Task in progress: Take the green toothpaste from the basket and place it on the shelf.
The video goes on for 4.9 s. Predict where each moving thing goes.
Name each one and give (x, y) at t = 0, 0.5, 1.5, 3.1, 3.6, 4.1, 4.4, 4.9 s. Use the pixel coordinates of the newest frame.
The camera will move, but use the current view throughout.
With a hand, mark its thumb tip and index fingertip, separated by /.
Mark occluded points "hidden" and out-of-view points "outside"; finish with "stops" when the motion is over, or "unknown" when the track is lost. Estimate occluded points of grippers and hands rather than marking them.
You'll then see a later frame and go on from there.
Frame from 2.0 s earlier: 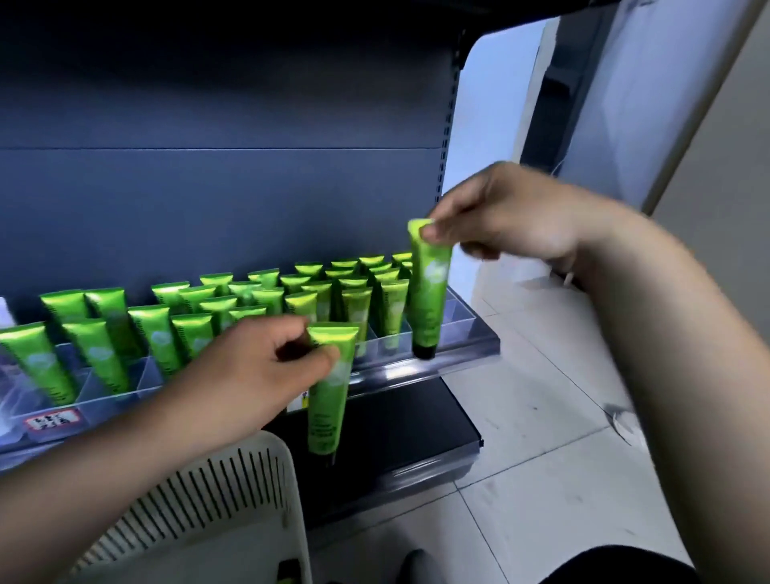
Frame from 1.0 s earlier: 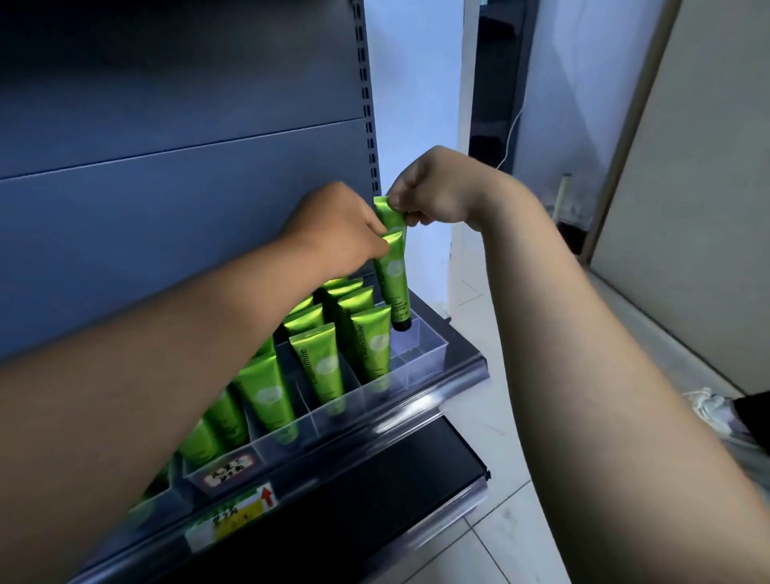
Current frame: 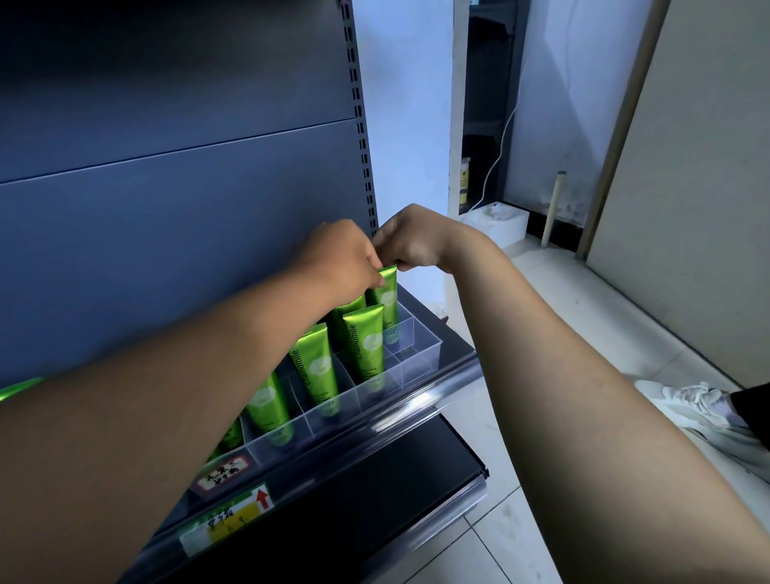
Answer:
green toothpaste tube: (379, 250) (384, 261) (366, 265) stops
left hand: (384, 281)/(381, 269) (387, 274)/(380, 272) (352, 267)/(340, 273) unknown
right hand: (385, 263)/(370, 261) (380, 253)/(373, 258) (372, 222)/(386, 233) unknown

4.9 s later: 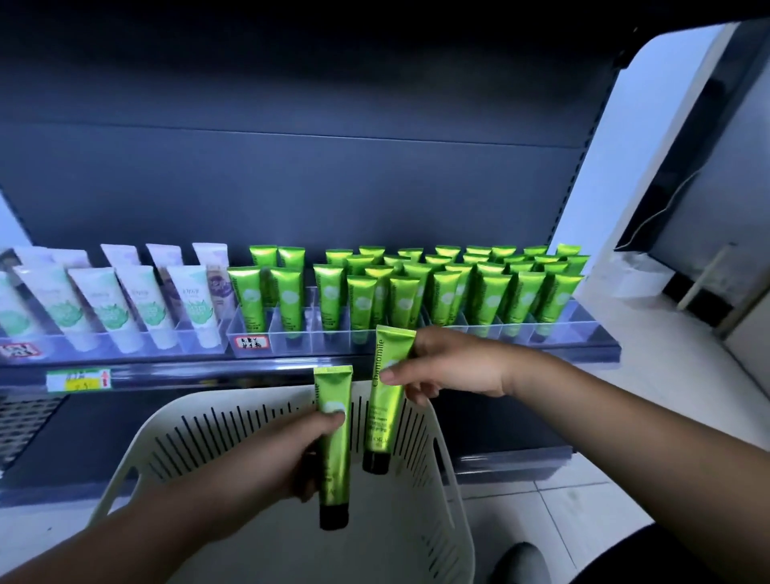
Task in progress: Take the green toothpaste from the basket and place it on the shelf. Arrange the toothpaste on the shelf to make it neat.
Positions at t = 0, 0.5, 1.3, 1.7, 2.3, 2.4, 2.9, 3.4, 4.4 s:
green toothpaste tube: (333, 443) (442, 371) (622, 273) (610, 289) (607, 297) (607, 297) (604, 295) hidden hidden
green toothpaste tube: (386, 397) (503, 304) (630, 230) hidden hidden hidden (605, 266) hidden hidden
left hand: (351, 420)/(338, 446) (455, 342)/(449, 333) (620, 240)/(618, 249) (615, 260)/(613, 266) (615, 264)/(607, 274) (618, 264)/(607, 273) (614, 262)/(600, 254) (374, 280)/(360, 271) (32, 264)/(52, 258)
right hand: (380, 377)/(412, 396) (503, 276)/(512, 284) (628, 229)/(631, 232) (614, 257)/(612, 257) (611, 267)/(597, 263) (612, 266)/(596, 263) (603, 248)/(600, 249) (424, 210)/(425, 179) (130, 276)/(145, 264)

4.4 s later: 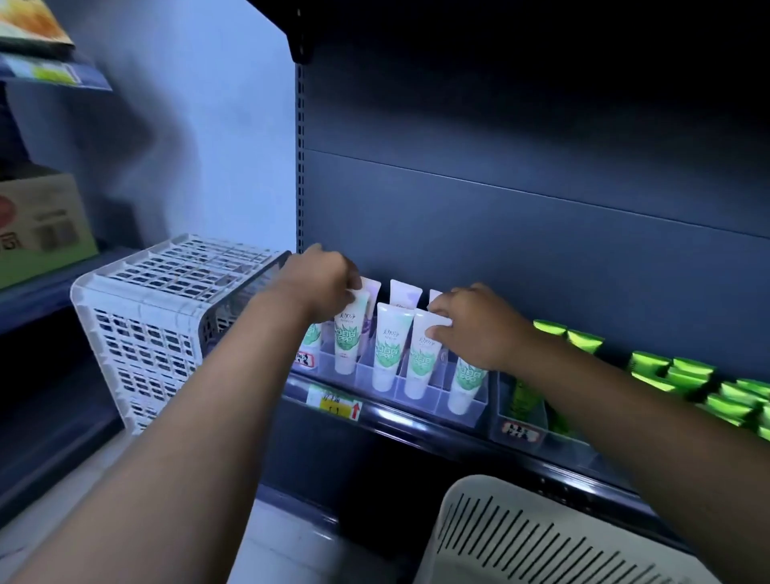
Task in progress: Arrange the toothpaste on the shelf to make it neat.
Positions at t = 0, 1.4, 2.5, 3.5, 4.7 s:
left hand: (348, 293)/(360, 290) (351, 265)/(366, 266) (361, 274)/(367, 281) (356, 272)/(369, 281) (389, 262)/(390, 255)
right hand: (427, 329)/(432, 316) (412, 284)/(415, 279) (417, 284)/(424, 284) (446, 309)/(448, 307) (493, 304)/(492, 299)

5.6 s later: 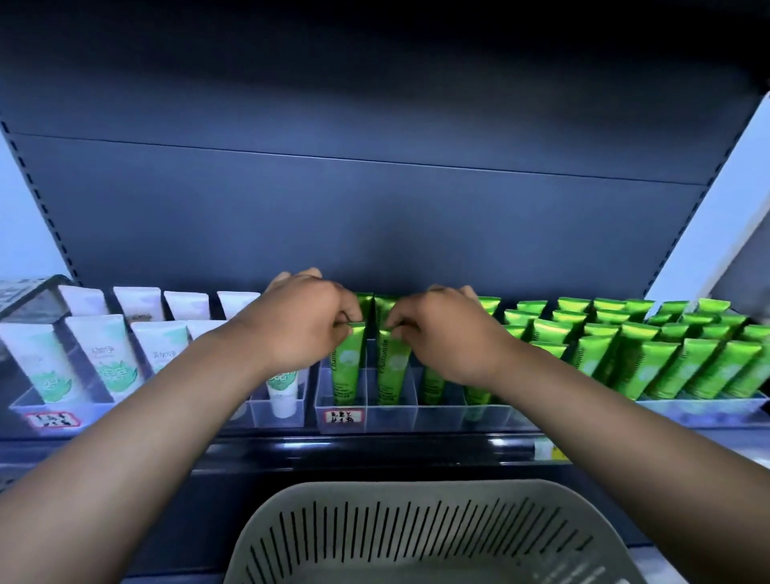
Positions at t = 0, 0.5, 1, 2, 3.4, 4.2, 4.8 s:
left hand: (354, 317)/(364, 313) (378, 321)/(378, 301) (398, 325)/(394, 324) (397, 327)/(396, 325) (435, 290)/(444, 294) (432, 288)/(438, 288) (431, 291)/(437, 277)
right hand: (396, 322)/(384, 320) (396, 322)/(383, 324) (448, 334)/(449, 322) (459, 322)/(459, 318) (487, 295)/(485, 305) (475, 293)/(466, 293) (481, 309)/(479, 309)

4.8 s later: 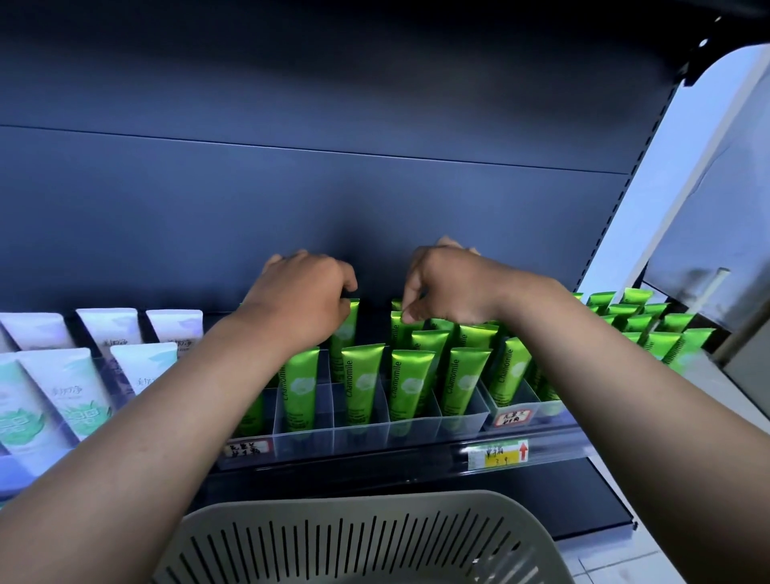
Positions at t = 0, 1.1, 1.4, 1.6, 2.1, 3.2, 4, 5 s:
left hand: (348, 295)/(356, 279) (420, 349)/(414, 342) (424, 346)/(419, 340) (427, 348)/(422, 343) (432, 349)/(418, 341) (493, 341)/(487, 341) (443, 310)/(449, 313) (456, 308)/(461, 309)
right hand: (404, 312)/(403, 311) (424, 327)/(423, 326) (420, 326)/(417, 324) (423, 327)/(416, 324) (462, 293)/(462, 296) (495, 323)/(515, 339) (466, 306)/(460, 305) (455, 303)/(456, 306)

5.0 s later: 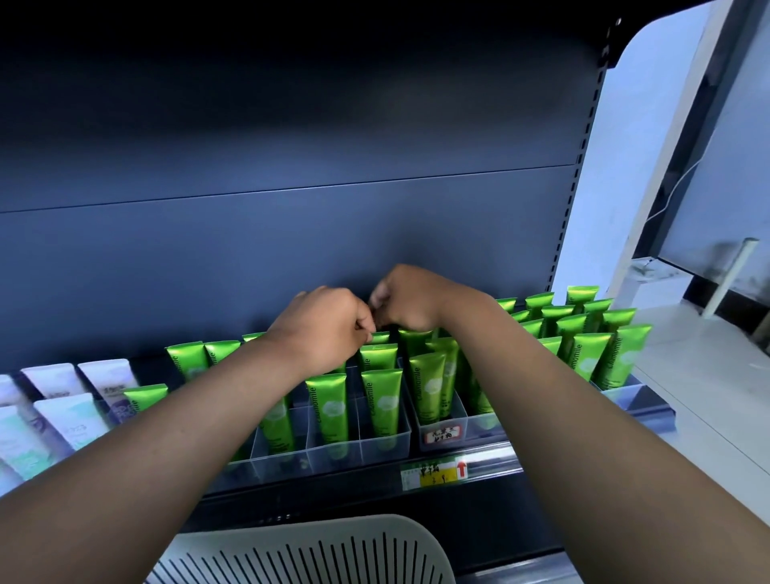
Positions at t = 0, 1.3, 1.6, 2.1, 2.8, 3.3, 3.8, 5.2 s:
left hand: (368, 330)/(374, 331) (430, 353)/(436, 356) (443, 355)/(446, 357) (432, 338)/(430, 345) (408, 320)/(410, 328) (419, 320)/(420, 325) (419, 322)/(418, 331) (463, 320)/(466, 319)
right hand: (370, 325)/(364, 329) (446, 333)/(452, 340) (454, 328)/(458, 340) (445, 313)/(442, 319) (435, 311)/(431, 323) (430, 308)/(417, 325) (464, 291)/(453, 296) (479, 297)/(457, 308)

